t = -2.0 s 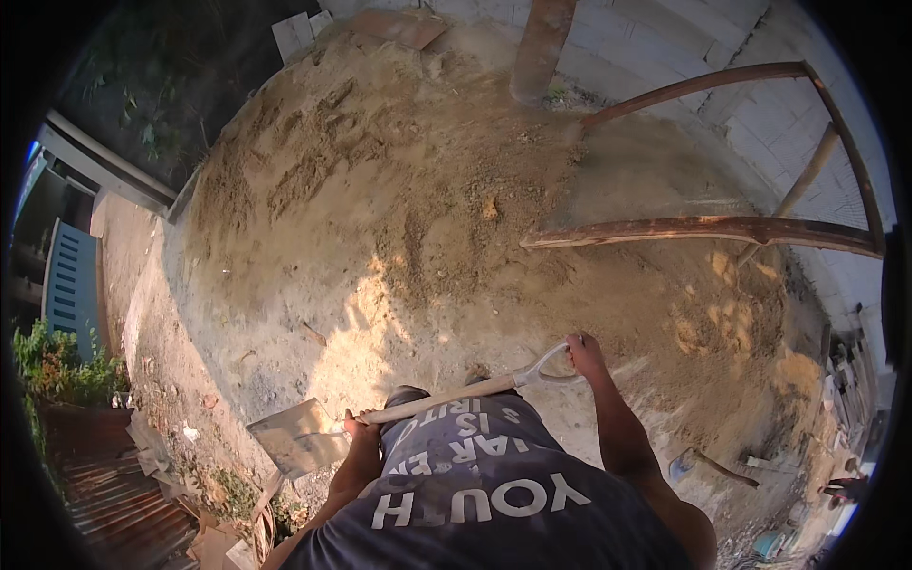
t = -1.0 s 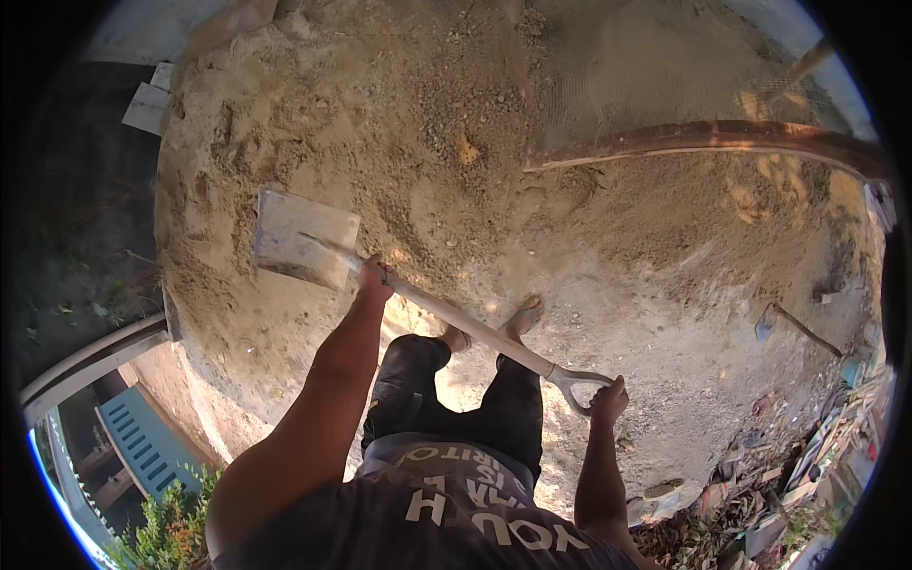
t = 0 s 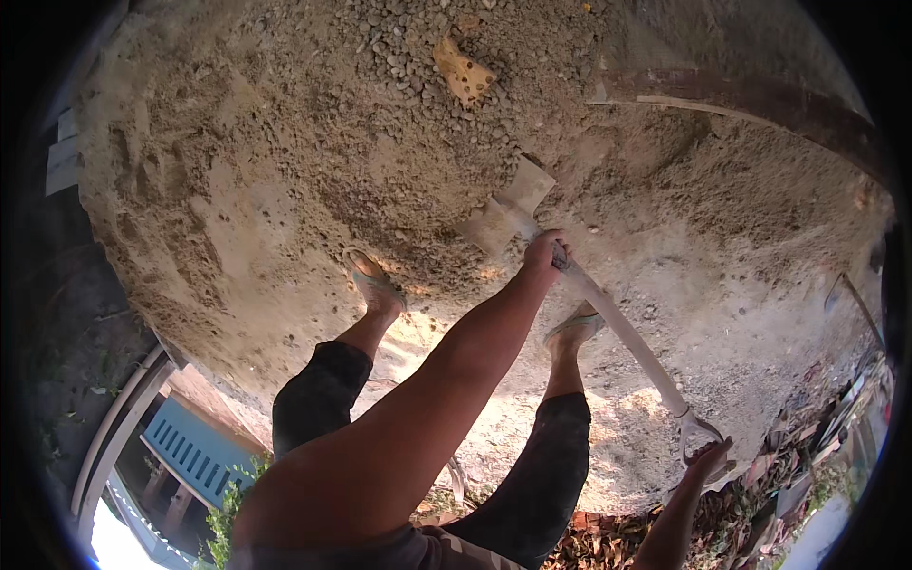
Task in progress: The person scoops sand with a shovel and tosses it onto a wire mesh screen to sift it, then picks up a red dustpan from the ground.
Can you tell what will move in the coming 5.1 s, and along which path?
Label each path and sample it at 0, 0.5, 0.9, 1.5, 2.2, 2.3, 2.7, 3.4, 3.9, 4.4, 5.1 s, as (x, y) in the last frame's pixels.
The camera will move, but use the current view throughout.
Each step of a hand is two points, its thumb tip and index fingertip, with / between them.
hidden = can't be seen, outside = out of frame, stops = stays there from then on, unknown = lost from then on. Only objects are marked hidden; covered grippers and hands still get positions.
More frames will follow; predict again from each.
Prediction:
metal shovel with wooden shaft and D-grip: (587, 288) (488, 252) (481, 334) hidden (200, 442) (194, 438) (201, 432) (475, 427) (409, 314) (383, 340) hidden
left hand: (560, 232)/(556, 234) (439, 185)/(435, 193) (436, 220)/(430, 227) unknown
right hand: (733, 437)/(714, 449) (673, 365)/(656, 372) (656, 454)/(633, 470) (629, 441)/(562, 462) outside outside outside outside/(551, 569) (507, 470)/(490, 478) (491, 489)/(475, 495) outside/(362, 566)

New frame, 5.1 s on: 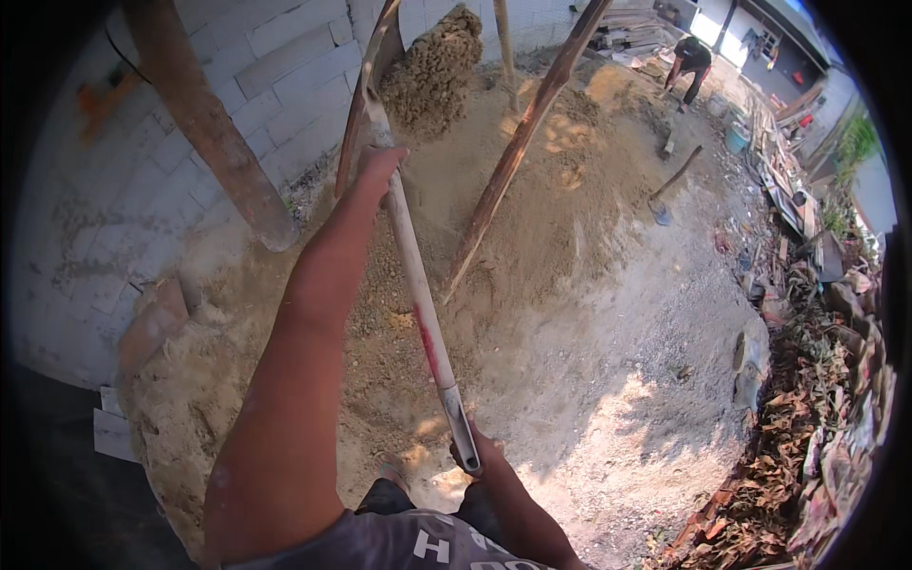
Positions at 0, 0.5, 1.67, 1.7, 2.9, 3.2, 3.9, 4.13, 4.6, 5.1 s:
metal shovel with wooden shaft and D-grip: (402, 225) (320, 449) (413, 480) (429, 489) (383, 425) (366, 459) (316, 194) (291, 241) (268, 435) (249, 416)
left hand: (405, 152)/(388, 156) (284, 414)/(286, 414) (397, 451)/(395, 455) (412, 456)/(409, 460) (369, 394)/(367, 397) (349, 418)/(346, 422) (320, 126)/(319, 120) (268, 181)/(272, 177) (246, 389)/(250, 396) (229, 369)/(228, 377)
right hand: (473, 417)/(458, 441) (485, 494)/(505, 509) (564, 545)/(552, 562) (572, 553)/(559, 569) (496, 504)/(485, 516) (498, 554)/(484, 566) (354, 436)/(340, 434) (377, 452)/(369, 471) (418, 536)/(431, 549) (403, 525)/(396, 535)

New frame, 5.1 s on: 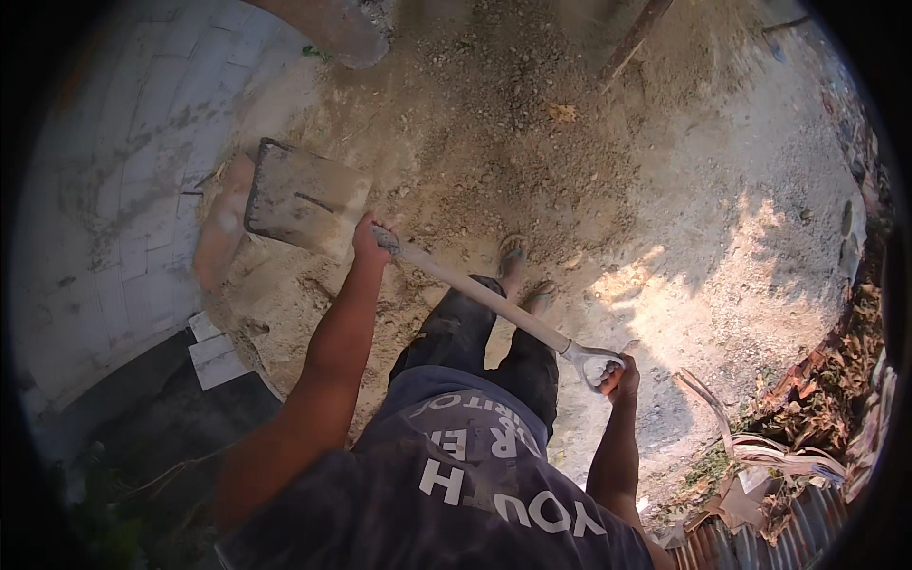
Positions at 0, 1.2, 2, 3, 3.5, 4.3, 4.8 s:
metal shovel with wooden shaft and D-grip: (423, 261) (507, 229) (392, 235) (404, 261) (368, 265) (588, 303) (543, 237)
left hand: (371, 210)/(373, 220) (491, 193)/(489, 197) (376, 180)/(375, 185) (366, 225)/(367, 228) (306, 232)/(318, 233) (579, 265)/(578, 270) (530, 203)/(528, 206)
right hand: (624, 352)/(619, 366) (626, 319)/(615, 329) (525, 378)/(514, 390) (616, 335)/(629, 354) (600, 281)/(606, 292) (686, 434)/(669, 448) (652, 351)/(638, 364)

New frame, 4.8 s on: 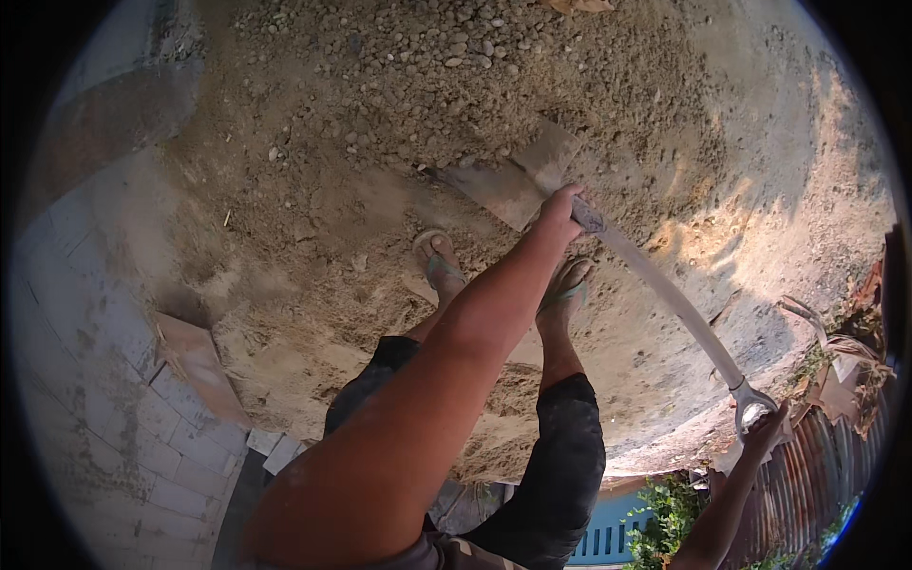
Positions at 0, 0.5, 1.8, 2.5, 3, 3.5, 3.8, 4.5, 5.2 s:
metal shovel with wooden shaft and D-grip: (620, 245) (565, 232) hidden (263, 498) (532, 314) (558, 201) (468, 132) (445, 365) hidden
left hand: (576, 183)/(573, 188) (513, 164)/(511, 173) unknown
right hand: (787, 400)/(771, 420) (735, 370)/(721, 380) (677, 515)/(660, 482) outside (820, 418)/(803, 447) (815, 354)/(800, 392) (772, 202)/(764, 241) (763, 442)/(742, 472) (757, 434)/(716, 412)

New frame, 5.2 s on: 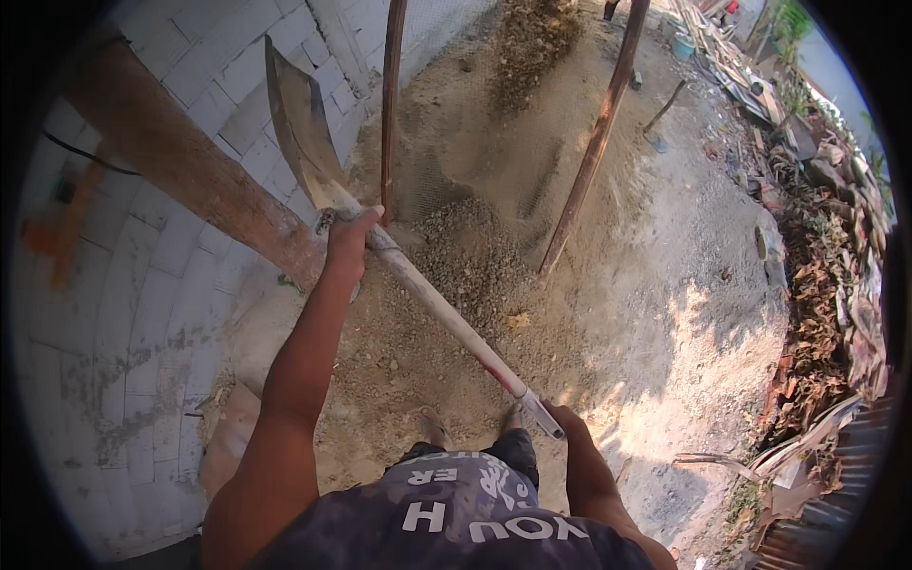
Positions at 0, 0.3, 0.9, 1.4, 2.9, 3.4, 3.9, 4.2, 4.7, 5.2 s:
metal shovel with wooden shaft and D-grip: (399, 265) (389, 432) (371, 427) (510, 420) (442, 424) (453, 172) (437, 387) (507, 402) (416, 355) (414, 373)
left hand: (375, 214)/(369, 212) (344, 401)/(348, 403) (326, 401)/(328, 406) (495, 399)/(494, 403) (408, 399)/(406, 403) (436, 96)/(424, 105) (398, 357)/(400, 362) (479, 376)/(480, 381) (395, 343)/(395, 345) (387, 363)/(387, 366)
right hand: (541, 400)/(544, 419) (569, 458)/(589, 464) (566, 419)/(564, 436) (650, 454)/(647, 473) (598, 437)/(597, 452) (545, 359)/(536, 377) (625, 412)/(624, 435) (670, 429)/(666, 442) (533, 352)/(532, 367) (547, 356)/(547, 367)

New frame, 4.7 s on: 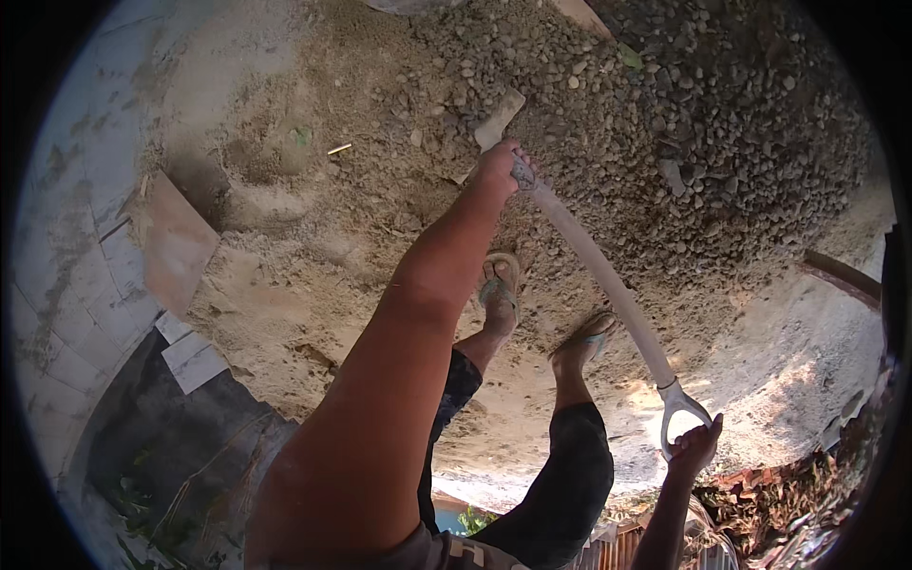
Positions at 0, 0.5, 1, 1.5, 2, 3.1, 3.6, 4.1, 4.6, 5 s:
metal shovel with wooden shaft and D-grip: (556, 214) (530, 260) (538, 484) hidden (545, 563) outside (676, 562) (767, 511) (825, 442) (867, 335)
left hand: (516, 139)/(515, 145) (480, 193)/(476, 201) (474, 375)/(463, 386) unknown
right hand: (724, 413)/(703, 437) (719, 389)/(706, 404) (685, 543)/(666, 558) (713, 554)/(670, 556) outside/(642, 569) outside outside outside unknown

